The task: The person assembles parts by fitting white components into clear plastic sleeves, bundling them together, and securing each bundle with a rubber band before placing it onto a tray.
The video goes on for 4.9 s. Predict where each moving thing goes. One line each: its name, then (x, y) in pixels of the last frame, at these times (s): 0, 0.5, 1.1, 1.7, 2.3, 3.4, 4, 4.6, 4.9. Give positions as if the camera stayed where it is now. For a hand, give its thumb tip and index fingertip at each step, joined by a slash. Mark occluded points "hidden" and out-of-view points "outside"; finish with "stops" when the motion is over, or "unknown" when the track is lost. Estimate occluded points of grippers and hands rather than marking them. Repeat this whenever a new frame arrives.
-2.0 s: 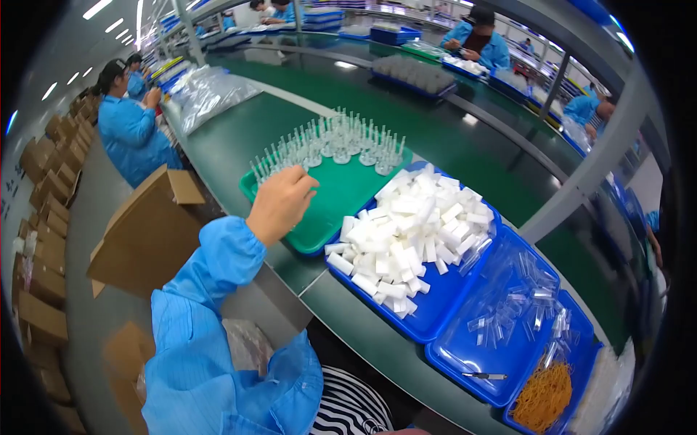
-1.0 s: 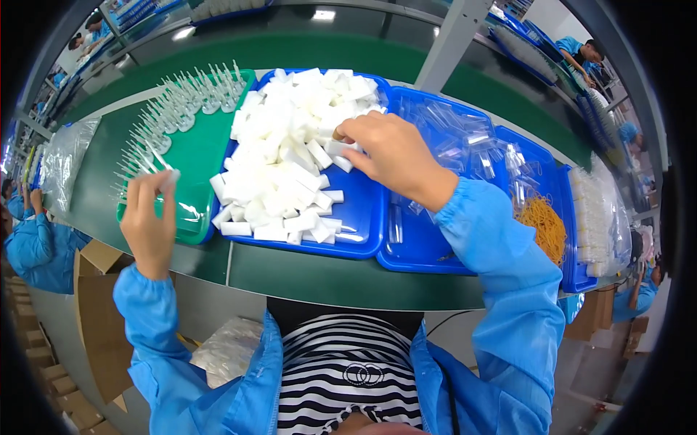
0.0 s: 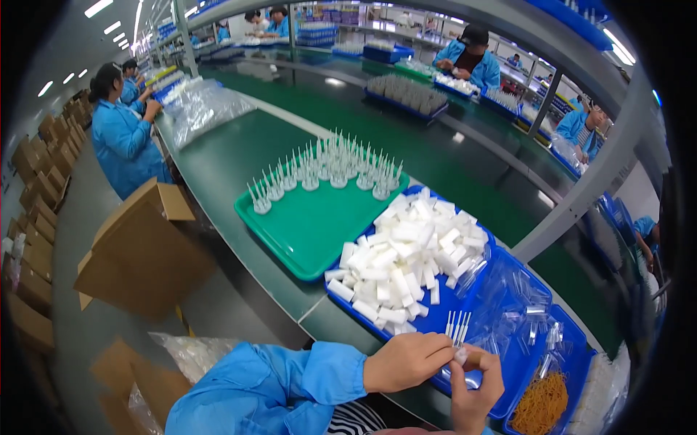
clear plastic base with white prongs: (456, 335) (453, 330) (456, 328) (456, 330) (457, 331) (453, 346) (452, 366) (449, 356) (451, 354)
white foam piece: (462, 356) (459, 350) (456, 355) (456, 358) (469, 354) (497, 338) (495, 339) (465, 353) (462, 357)
left hand: (441, 362)/(449, 352) (443, 357)/(447, 346) (440, 358)/(452, 343) (442, 358)/(454, 344) (440, 361)/(454, 348) (433, 364)/(456, 359) (431, 379)/(449, 378) (434, 364)/(448, 354) (436, 364)/(450, 355)
right hand: (451, 366)/(464, 354) (453, 359)/(462, 354) (447, 361)/(455, 348) (458, 367)/(461, 350) (476, 359)/(486, 348) (510, 338)/(514, 328) (504, 340)/(509, 328) (474, 352)/(477, 337) (471, 356)/(477, 339)

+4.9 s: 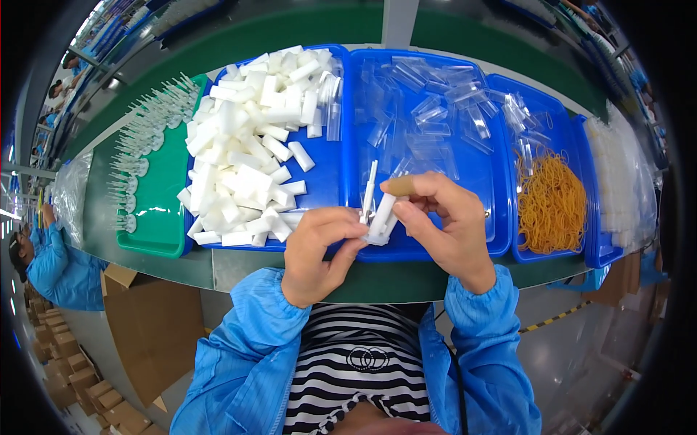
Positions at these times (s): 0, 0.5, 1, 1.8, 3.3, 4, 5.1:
clear plastic base with white prongs: (371, 217) (330, 233) (320, 227) (357, 199) (351, 230) (342, 227) (325, 222)
white foam piece: (383, 217) (346, 235) (331, 229) hidden (372, 227) (357, 235) (347, 231)
white foam piece: hidden hidden hidden (354, 216) (367, 195) (347, 229) hidden
left hand: (365, 238)/(363, 224) (332, 268)/(335, 266) (325, 265)/(319, 253) (358, 243)/(361, 223) (342, 256)/(365, 247) (339, 244)/(328, 234) (331, 252)/(329, 239)
right hand: (398, 208)/(388, 182) (354, 171)/(347, 146) (322, 145)/(315, 130) (369, 226)/(366, 208) (387, 186)/(372, 165) (361, 210)/(355, 205) (339, 237)/(312, 198)

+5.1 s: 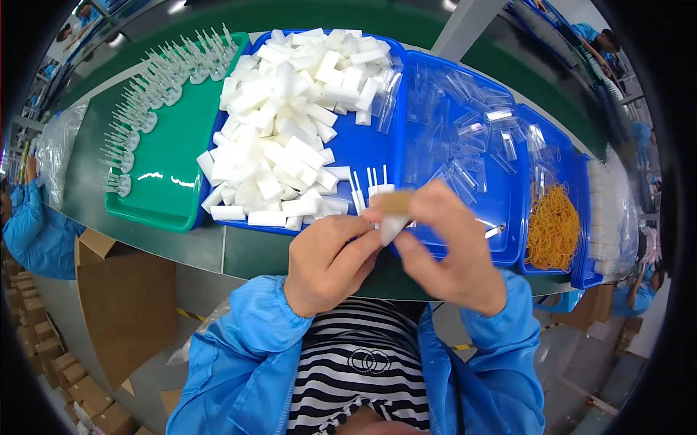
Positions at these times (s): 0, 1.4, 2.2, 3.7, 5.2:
clear plastic base with white prongs: (372, 214) (375, 238) (370, 234) (339, 236) (370, 242)
white foam piece: (394, 226) (387, 249) (385, 231) (354, 230) (384, 243)
white foam piece: hidden (385, 236) (360, 224) hidden hidden
white foam piece: hidden hidden (389, 130) (324, 227) (356, 228)
white foam piece: hidden hidden hidden (369, 146) (387, 229)
left hand: (369, 246)/(381, 232) (367, 258)/(371, 248) (357, 264)/(374, 253) (337, 260)/(345, 253) (358, 273)/(378, 262)
right hand: (406, 232)/(392, 188) (408, 231)/(389, 214) (393, 136)/(382, 105) (382, 164)/(374, 147) (405, 220)/(397, 207)

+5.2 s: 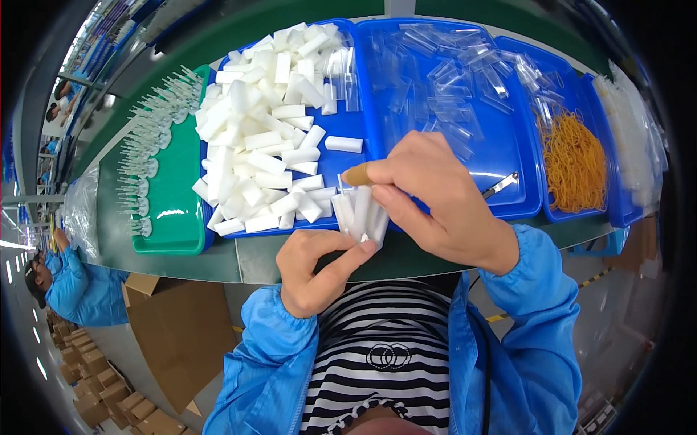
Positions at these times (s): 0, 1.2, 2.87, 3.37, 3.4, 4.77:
clear plastic base with white prongs: (363, 223) (390, 182) (390, 183) (391, 186) (391, 185) (353, 188)
left hand: (360, 258)/(372, 242) (394, 220)/(373, 161) (389, 222)/(367, 179) (393, 220)/(394, 185) (394, 220)/(396, 186) (369, 211)/(349, 177)
right hand: (380, 192)/(366, 181) (411, 201)/(410, 185) (411, 193)/(411, 159) (404, 199)/(400, 165) (403, 200)/(399, 165) (427, 183)/(424, 160)

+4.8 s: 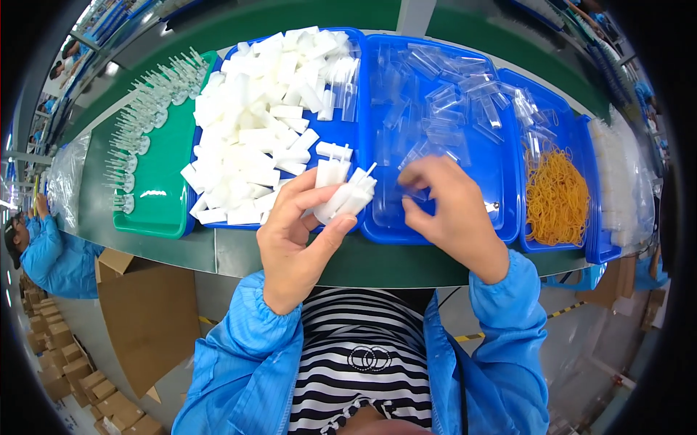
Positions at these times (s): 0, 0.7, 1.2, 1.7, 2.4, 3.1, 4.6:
clear plastic base with white prongs: (341, 194) (356, 201) (356, 196) (369, 196) (374, 191) (383, 197) (354, 196)
clear plastic sleeve: (415, 187) (410, 185) (389, 184) (412, 187) (409, 186) (403, 198) (372, 204)
left hand: (353, 218)/(339, 183) (364, 223)/(359, 193) (365, 217)/(360, 187) (377, 214)/(374, 188) (387, 213)/(383, 180) (365, 225)/(356, 191) (353, 220)/(351, 184)
right hand: (412, 199)/(412, 177) (388, 187)/(402, 175) (373, 180)/(391, 168) (387, 186)/(407, 180) (402, 181)/(413, 170) (411, 185)/(424, 153) (438, 163)/(444, 133)

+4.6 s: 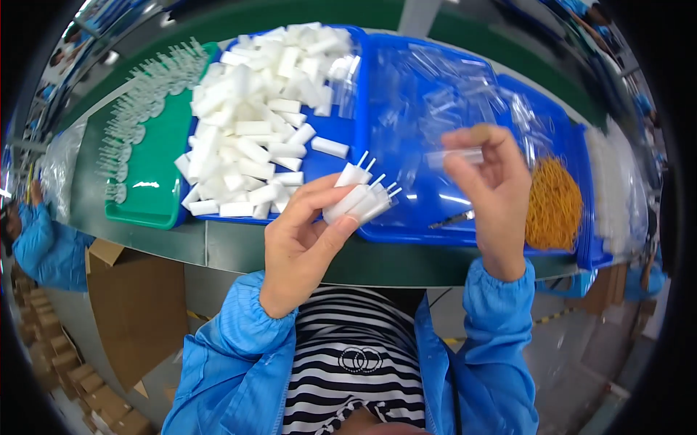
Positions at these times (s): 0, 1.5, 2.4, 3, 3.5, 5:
clear plastic base with white prongs: (355, 198) (368, 194) (376, 192) (355, 193) (360, 201) (362, 190)
clear plastic sleeve: (454, 158) (416, 188) (397, 202) (369, 207) (375, 214) hidden
clear plastic sleeve: hidden hidden hidden hidden (437, 172) (403, 168)
left hand: (353, 222)/(352, 187) (370, 214)/(374, 183) (356, 220)/(352, 182) (348, 213)/(348, 182) (357, 222)/(361, 195) (366, 202)/(362, 177)
right hand: (440, 170)/(446, 142) (406, 188)/(410, 168) (390, 214)/(404, 187) (430, 186)/(418, 168) (436, 182)/(440, 143) (398, 182)/(411, 142)

